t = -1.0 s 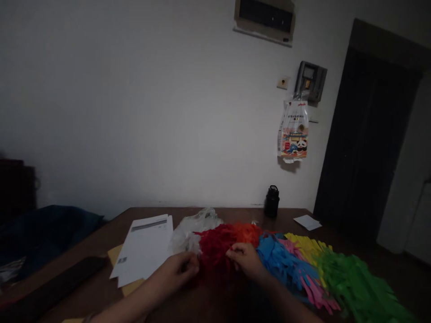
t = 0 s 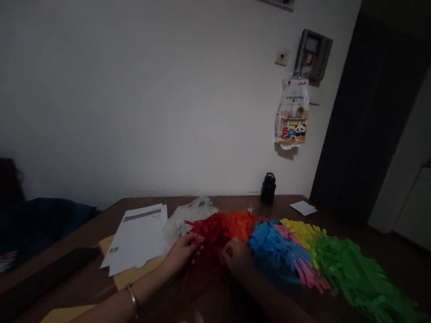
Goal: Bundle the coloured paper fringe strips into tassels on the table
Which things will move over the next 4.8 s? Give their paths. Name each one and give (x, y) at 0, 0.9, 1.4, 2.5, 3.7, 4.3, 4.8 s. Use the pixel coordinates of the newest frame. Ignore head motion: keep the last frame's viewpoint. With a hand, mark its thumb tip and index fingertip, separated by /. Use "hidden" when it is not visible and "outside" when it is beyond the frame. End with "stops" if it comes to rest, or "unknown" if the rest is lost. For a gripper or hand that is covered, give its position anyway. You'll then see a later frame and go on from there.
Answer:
left hand: (206, 239)/(203, 244) (222, 252)/(216, 265) (223, 253)/(217, 260) (223, 255)/(222, 260) (223, 251)/(219, 259) (227, 266)/(220, 277) (228, 274)/(221, 280)

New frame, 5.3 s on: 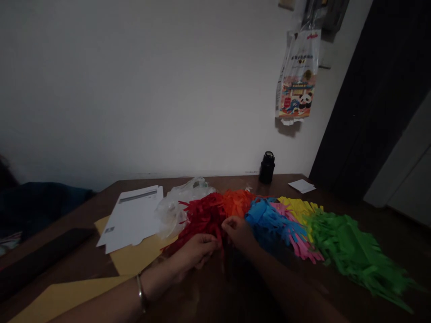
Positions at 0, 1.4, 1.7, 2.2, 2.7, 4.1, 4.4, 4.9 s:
red paper fringe bundle: (205, 220) (205, 217) (206, 217) (206, 220) (210, 227) stops
left hand: (222, 243)/(214, 250) (214, 237)/(210, 245) (211, 239)/(206, 247) (214, 216)/(212, 223) (217, 222)/(215, 229) stops
right hand: (223, 225)/(223, 228) (218, 240)/(217, 240) (217, 237)/(219, 239) (223, 228)/(220, 229) (218, 232)/(219, 224) (223, 227)/(219, 224) stops

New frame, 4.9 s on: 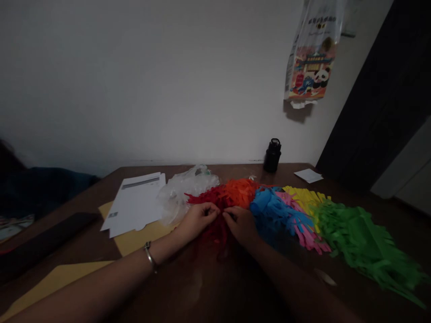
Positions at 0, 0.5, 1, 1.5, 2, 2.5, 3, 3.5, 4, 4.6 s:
left hand: (218, 213)/(219, 216) (218, 213)/(219, 217) (219, 213)/(219, 218) (219, 213)/(219, 219) (218, 214)/(220, 219) (216, 212)/(216, 217) (210, 212)/(210, 216) (218, 211)/(217, 213) (218, 209)/(222, 206) (218, 208)/(221, 211)
right hand: (224, 214)/(220, 213) (224, 213)/(220, 214) (223, 213)/(220, 215) (224, 212)/(222, 220) (225, 213)/(222, 216) (232, 207)/(229, 210) (233, 208)/(228, 203) (226, 210)/(226, 214) (230, 207)/(227, 212) (227, 210)/(227, 214)

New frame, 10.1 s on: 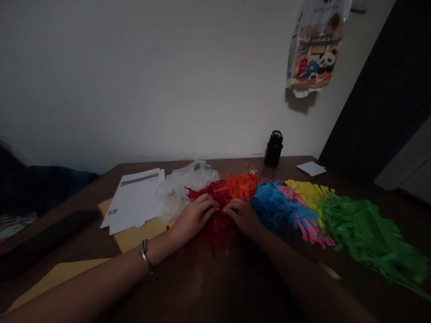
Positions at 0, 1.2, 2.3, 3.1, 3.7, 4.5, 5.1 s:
left hand: (217, 207)/(221, 211) (216, 207)/(220, 210) (216, 207)/(219, 210) (213, 209)/(220, 200) (216, 209)/(222, 203) (217, 218)/(219, 220) (224, 223)/(218, 233)
right hand: (225, 210)/(222, 215) (223, 213)/(222, 215) (224, 213)/(222, 216) (233, 205)/(231, 208) (229, 206)/(222, 208) (227, 204)/(227, 212) (223, 212)/(220, 216)

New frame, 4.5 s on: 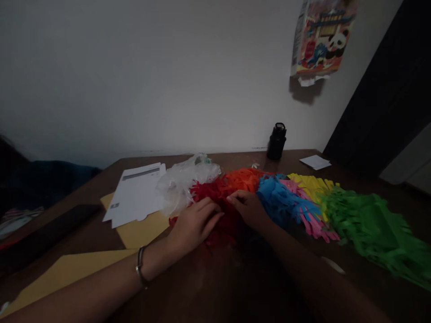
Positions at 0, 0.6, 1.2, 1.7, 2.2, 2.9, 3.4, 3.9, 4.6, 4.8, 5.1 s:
left hand: (218, 212)/(221, 214) (225, 217)/(219, 227) (225, 212)/(218, 224) (224, 210)/(218, 224) (223, 212)/(219, 223) (222, 217)/(221, 221) (224, 220)/(220, 226) (226, 220)/(222, 225) (225, 217)/(221, 223) stops
right hand: (229, 198)/(229, 206) (224, 206)/(221, 210) (224, 211)/(220, 212) (225, 210)/(221, 212) (225, 210)/(221, 211) (225, 211)/(220, 212) (224, 211)/(220, 213) (224, 212)/(220, 213) (222, 219)/(220, 209) (225, 214)/(226, 211) (222, 224)/(228, 218)

